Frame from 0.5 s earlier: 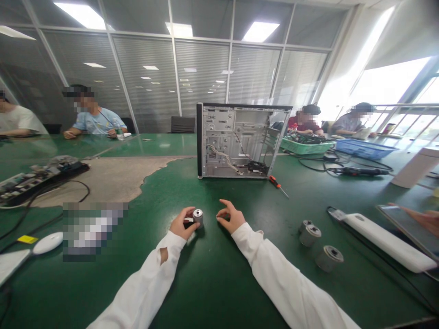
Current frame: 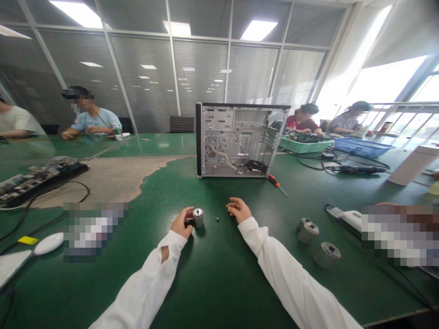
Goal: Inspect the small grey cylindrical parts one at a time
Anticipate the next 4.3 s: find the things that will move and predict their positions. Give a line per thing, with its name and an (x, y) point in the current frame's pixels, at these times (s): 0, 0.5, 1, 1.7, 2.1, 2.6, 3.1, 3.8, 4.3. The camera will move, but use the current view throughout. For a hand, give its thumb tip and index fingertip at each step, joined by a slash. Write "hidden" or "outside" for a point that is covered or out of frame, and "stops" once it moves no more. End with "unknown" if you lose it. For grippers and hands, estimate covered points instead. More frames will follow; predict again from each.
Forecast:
grey metal cylinder: (198, 218) (198, 217) (198, 218) (198, 216) (216, 229) (374, 288) (362, 280) stops
tiny dark metal insert: (217, 219) (217, 219) (217, 219) (217, 219) (217, 219) (217, 219) (217, 219) (315, 242) (367, 268)
right hand: (230, 208)/(231, 200) (228, 209)/(228, 203) (228, 209)/(227, 203) (202, 223)/(206, 203) (216, 238)/(223, 212) (366, 286)/(394, 270) (253, 260)/(244, 240) (317, 251)/(317, 238) (374, 271)/(369, 266)

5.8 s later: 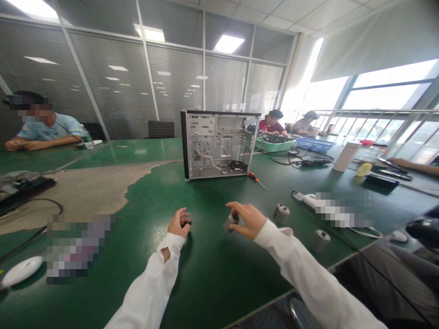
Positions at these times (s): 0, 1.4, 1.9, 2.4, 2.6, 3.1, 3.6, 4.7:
grey metal cylinder: (232, 222) (198, 214) (196, 214) (197, 216) (198, 215) (195, 213) (186, 210) (184, 208)
left hand: (188, 224)/(186, 209) (196, 214)/(190, 207) (191, 211)/(189, 210) (193, 212)/(191, 213) (194, 211)/(193, 211) (188, 209)/(194, 212) (177, 208)/(193, 211) (175, 208)/(187, 210)
right hand: (233, 226)/(228, 207) (207, 209)/(206, 204) (202, 222)/(202, 208) (202, 223)/(203, 205) (202, 221)/(203, 206) (203, 219)/(204, 205) (204, 216)/(204, 205) (203, 219)/(202, 209)

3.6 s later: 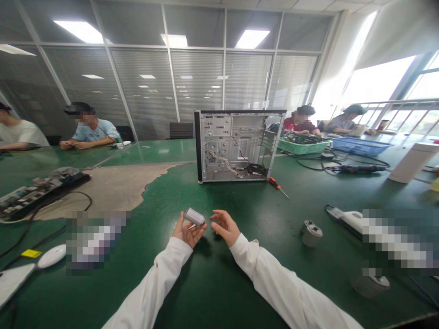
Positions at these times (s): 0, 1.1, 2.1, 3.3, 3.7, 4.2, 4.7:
grey metal cylinder: (194, 217) (191, 214) (193, 219) (208, 235) (207, 232) stops
left hand: (185, 213)/(202, 218) (183, 213)/(195, 216) (185, 214)/(199, 212) (210, 241)/(207, 218) stops
right hand: (212, 226)/(213, 213) (211, 229)/(211, 217) (210, 230)/(210, 219) (213, 232)/(210, 220) (214, 229)/(211, 216) (208, 238)/(208, 218) (212, 229)/(208, 223)

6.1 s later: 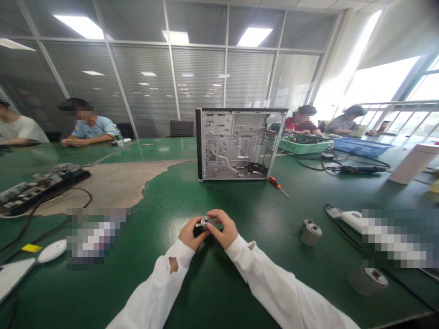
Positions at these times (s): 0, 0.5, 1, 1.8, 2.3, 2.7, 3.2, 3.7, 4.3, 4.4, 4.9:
grey metal cylinder: (205, 223) (204, 225) (203, 225) (196, 220) (195, 220) (195, 220) (215, 233) (305, 250) (326, 254) stops
tiny dark metal insert: hidden hidden hidden hidden (221, 222) (221, 222) (221, 222) (221, 222) (221, 222) (232, 223) (304, 229)
left hand: (208, 232)/(206, 219) (206, 229)/(204, 218) (206, 232)/(205, 222) (198, 225)/(195, 215) (190, 229)/(191, 213) (189, 229)/(191, 213) (208, 238)/(208, 217) (204, 232)/(204, 215) (203, 229)/(202, 214) (201, 228)/(201, 213) (194, 221)/(193, 211)
right hand: (211, 227)/(207, 216) (214, 230)/(207, 218) (210, 225)/(206, 219) (222, 223)/(220, 221) (234, 223)/(225, 216) (233, 221)/(225, 213) (212, 241)/(207, 221) (300, 253)/(299, 231) (236, 239)/(227, 223) (226, 230)/(217, 222) (304, 234)/(301, 229)

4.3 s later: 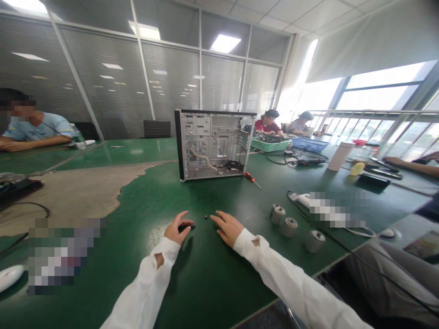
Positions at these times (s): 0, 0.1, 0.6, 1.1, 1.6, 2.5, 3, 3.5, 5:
grey metal cylinder: (315, 241) (315, 241) (315, 241) (315, 241) (315, 241) (190, 222) (188, 217) (188, 218) (197, 217)
tiny dark metal insert: (205, 217) (215, 216) (273, 212) (291, 218) hidden hidden hidden hidden hidden
left hand: (190, 227)/(188, 213) (188, 225)/(186, 212) (180, 221)/(178, 211) (182, 221)/(180, 211) (182, 222)/(180, 212) (180, 225)/(180, 213) (190, 225)/(188, 210) (190, 222)/(186, 212) (192, 219)/(189, 216)
right hand: (221, 231)/(212, 218) (211, 224)/(202, 218) (274, 215)/(271, 212) (294, 219)/(293, 219) (302, 230)/(299, 219) (194, 231)/(193, 205) (198, 228)/(196, 205) (200, 224)/(199, 206) (199, 226)/(199, 206)

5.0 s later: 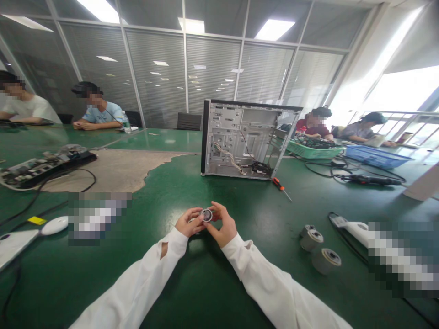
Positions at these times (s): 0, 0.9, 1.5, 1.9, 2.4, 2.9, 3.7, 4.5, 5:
grey metal cylinder: (206, 216) (192, 206) (192, 205) (196, 209) (202, 214) (208, 215) (208, 220) (204, 221) (202, 223)
left hand: (203, 215)/(200, 211) (182, 202)/(198, 208) (183, 203)/(196, 207) (193, 210)/(195, 206) (205, 225)/(198, 202) (206, 227)/(207, 205) (206, 225)/(202, 207) (203, 220)/(202, 215) (192, 220)/(200, 212)
right hand: (208, 224)/(212, 204) (211, 220)/(212, 204) (210, 222)/(208, 209) (210, 221)/(208, 210) (210, 217)/(211, 207) (207, 225)/(216, 203) (211, 226)/(214, 201) (204, 231)/(205, 207) (209, 219)/(206, 211)

